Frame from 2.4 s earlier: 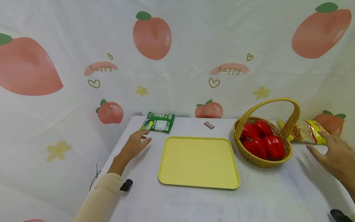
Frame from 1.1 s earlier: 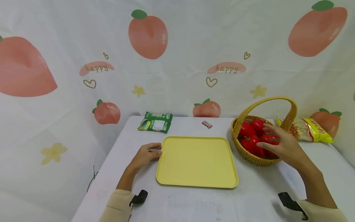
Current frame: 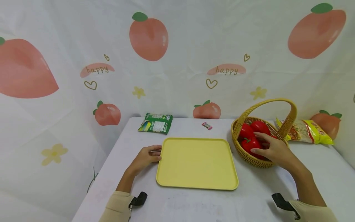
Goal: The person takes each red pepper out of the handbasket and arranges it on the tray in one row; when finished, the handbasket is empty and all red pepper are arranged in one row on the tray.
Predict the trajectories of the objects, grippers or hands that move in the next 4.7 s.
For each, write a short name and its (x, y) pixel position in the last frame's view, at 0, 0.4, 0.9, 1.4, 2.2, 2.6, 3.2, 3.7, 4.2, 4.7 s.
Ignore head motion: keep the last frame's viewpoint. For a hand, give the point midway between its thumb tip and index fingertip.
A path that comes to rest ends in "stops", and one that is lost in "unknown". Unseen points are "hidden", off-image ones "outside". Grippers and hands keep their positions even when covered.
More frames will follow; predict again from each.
red bell pepper: (252, 147) (252, 147) (254, 145) (258, 145) (264, 144) (248, 144) (214, 145) (193, 144) (181, 143) (179, 144)
right hand: (252, 143) (252, 144) (255, 142) (259, 139) (267, 139) (249, 142) (214, 143) (193, 142) (181, 142) (179, 143)

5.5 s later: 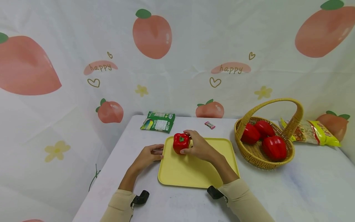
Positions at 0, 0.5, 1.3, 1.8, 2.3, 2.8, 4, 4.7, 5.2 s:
right hand: (181, 142) (181, 144) (185, 142) (204, 144) (231, 144) (249, 139) (273, 136) (266, 141) (263, 142)

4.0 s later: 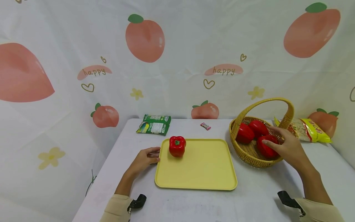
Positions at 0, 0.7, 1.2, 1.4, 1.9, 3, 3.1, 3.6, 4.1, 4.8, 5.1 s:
red bell pepper: (268, 146) (263, 146) (262, 146) (262, 146) (264, 145) (266, 137) (265, 137) (249, 137) (221, 138) (207, 142) (206, 144)
right hand: (266, 134) (260, 140) (257, 142) (259, 142) (262, 140) (269, 132) (268, 133) (251, 138) (222, 137) (208, 140) (207, 143)

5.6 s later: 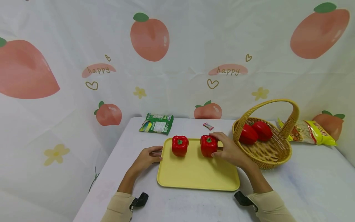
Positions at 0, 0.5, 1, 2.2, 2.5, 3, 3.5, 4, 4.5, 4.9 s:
right hand: (210, 145) (210, 146) (209, 146) (210, 145) (214, 141) (236, 142) (256, 134) (253, 122) (247, 123) (244, 125)

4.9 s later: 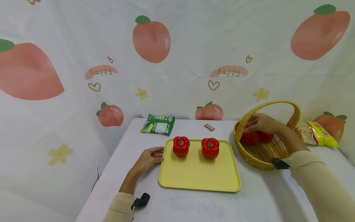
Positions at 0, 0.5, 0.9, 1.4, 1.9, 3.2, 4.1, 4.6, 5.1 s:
red bell pepper: (249, 136) (249, 136) (250, 137) (250, 136) (252, 133) (249, 150) (194, 166) (180, 169) (179, 170)
right hand: (245, 126) (239, 129) (241, 132) (240, 135) (244, 131) (250, 149) (194, 167) (180, 170) (179, 172)

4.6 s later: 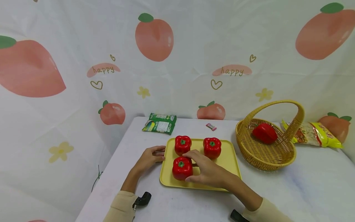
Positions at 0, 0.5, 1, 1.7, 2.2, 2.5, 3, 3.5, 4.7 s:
right hand: (182, 169) (180, 171) (180, 172) (183, 169) (199, 156) (212, 149) (241, 138) (259, 129) (261, 120)

